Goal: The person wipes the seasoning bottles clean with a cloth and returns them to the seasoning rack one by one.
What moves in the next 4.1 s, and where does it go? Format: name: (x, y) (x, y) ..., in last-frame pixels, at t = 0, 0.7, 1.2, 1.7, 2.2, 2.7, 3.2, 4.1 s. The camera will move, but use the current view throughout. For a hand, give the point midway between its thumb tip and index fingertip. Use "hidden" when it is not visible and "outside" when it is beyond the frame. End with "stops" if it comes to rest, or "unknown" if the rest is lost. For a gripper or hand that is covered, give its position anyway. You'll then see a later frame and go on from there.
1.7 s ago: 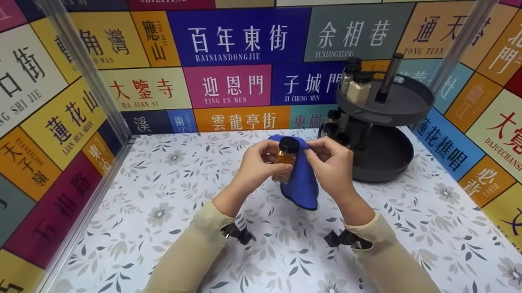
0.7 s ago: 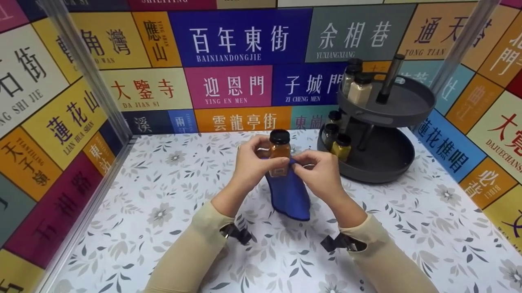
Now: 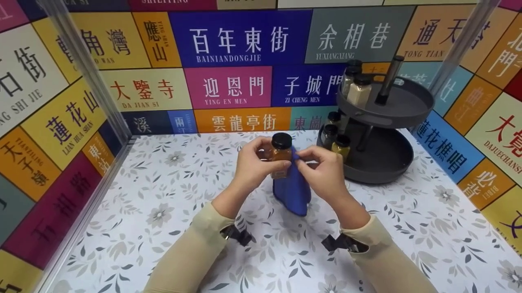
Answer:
blue cloth: (294, 184) (299, 156) (293, 191) (295, 180) (298, 167) (291, 198) (303, 159) (299, 174)
right hand: (300, 154) (308, 147) (298, 159) (300, 153) (304, 149) (298, 164) (310, 146) (305, 149)

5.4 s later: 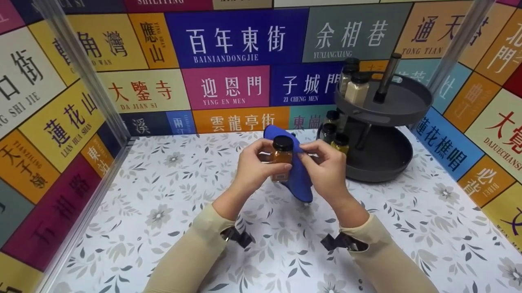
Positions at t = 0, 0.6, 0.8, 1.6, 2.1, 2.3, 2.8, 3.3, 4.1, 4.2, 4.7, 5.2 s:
blue cloth: (299, 167) (290, 193) (298, 166) (289, 194) (299, 171) (289, 197) (297, 173) (296, 179) (299, 161) (299, 158) (292, 198) (300, 168)
right hand: (304, 147) (297, 157) (304, 148) (295, 160) (304, 147) (296, 161) (301, 149) (300, 150) (306, 146) (309, 146) (296, 162) (305, 145)

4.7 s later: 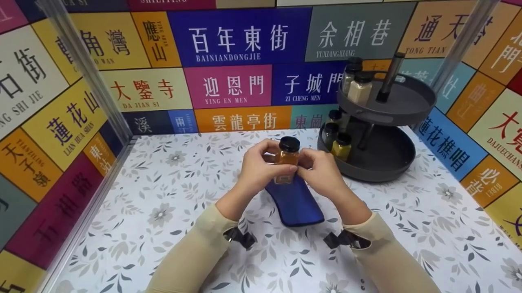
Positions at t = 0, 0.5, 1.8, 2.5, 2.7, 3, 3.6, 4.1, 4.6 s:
orange-brown seasoning bottle with black cap: (286, 160) (285, 158) (285, 158) (286, 160) (284, 165) (275, 174) (276, 177) (277, 168) (285, 160)
blue cloth: (294, 198) (303, 167) (299, 182) (303, 162) (305, 166) (306, 161) (307, 163) (307, 162) (301, 163)
left hand: (294, 154) (293, 152) (293, 151) (294, 154) (292, 159) (282, 169) (282, 174) (283, 166) (292, 154)
right hand: (298, 161) (308, 145) (303, 149) (309, 144) (319, 138) (325, 135) (323, 135) (324, 134) (306, 146)

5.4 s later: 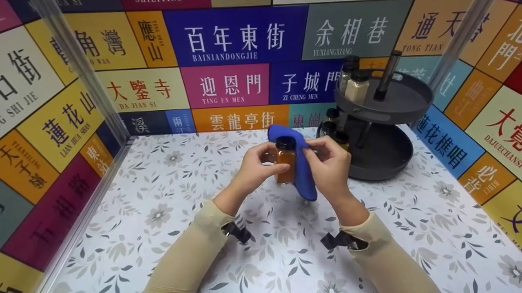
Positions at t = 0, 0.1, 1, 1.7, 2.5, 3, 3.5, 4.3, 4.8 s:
orange-brown seasoning bottle with black cap: (285, 160) (285, 160) (287, 162) (279, 153) (278, 152) (283, 158) (277, 151) (281, 155) (281, 156)
blue cloth: (302, 163) (302, 160) (304, 161) (291, 194) (289, 196) (299, 164) (292, 195) (297, 186) (297, 180)
left hand: (292, 153) (292, 153) (294, 156) (286, 146) (285, 144) (290, 150) (285, 144) (288, 147) (288, 148)
right hand: (308, 143) (307, 143) (310, 141) (299, 158) (297, 162) (306, 146) (299, 161) (302, 154) (304, 149)

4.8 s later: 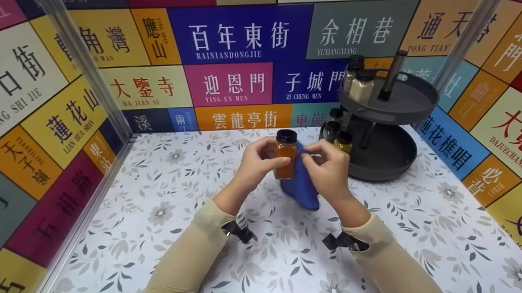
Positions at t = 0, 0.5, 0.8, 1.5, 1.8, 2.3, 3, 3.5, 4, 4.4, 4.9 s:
orange-brown seasoning bottle with black cap: (285, 155) (280, 150) (282, 158) (275, 173) (276, 175) (287, 163) (285, 157) stops
blue cloth: (301, 179) (293, 193) (306, 173) (313, 164) (311, 166) (306, 166) (296, 192) (300, 186) (307, 189) (303, 187) (302, 190)
left hand: (292, 147) (288, 144) (288, 153) (280, 169) (281, 172) (294, 158) (293, 152) (293, 154) (297, 155) (296, 151) (295, 150)
right hand: (308, 148) (303, 158) (319, 144) (331, 135) (329, 136) (315, 141) (304, 155) stops

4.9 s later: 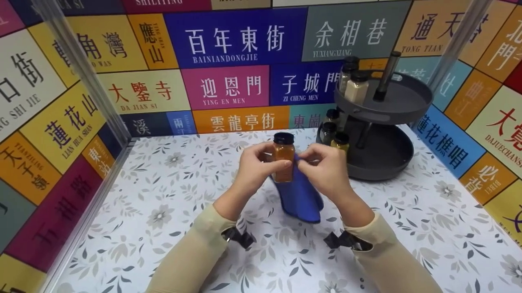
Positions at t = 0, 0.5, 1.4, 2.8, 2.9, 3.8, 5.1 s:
blue cloth: (299, 191) (293, 197) (288, 201) (302, 164) (300, 173) (303, 163) (291, 204)
right hand: (304, 155) (301, 162) (301, 166) (308, 148) (306, 151) (308, 146) (301, 168)

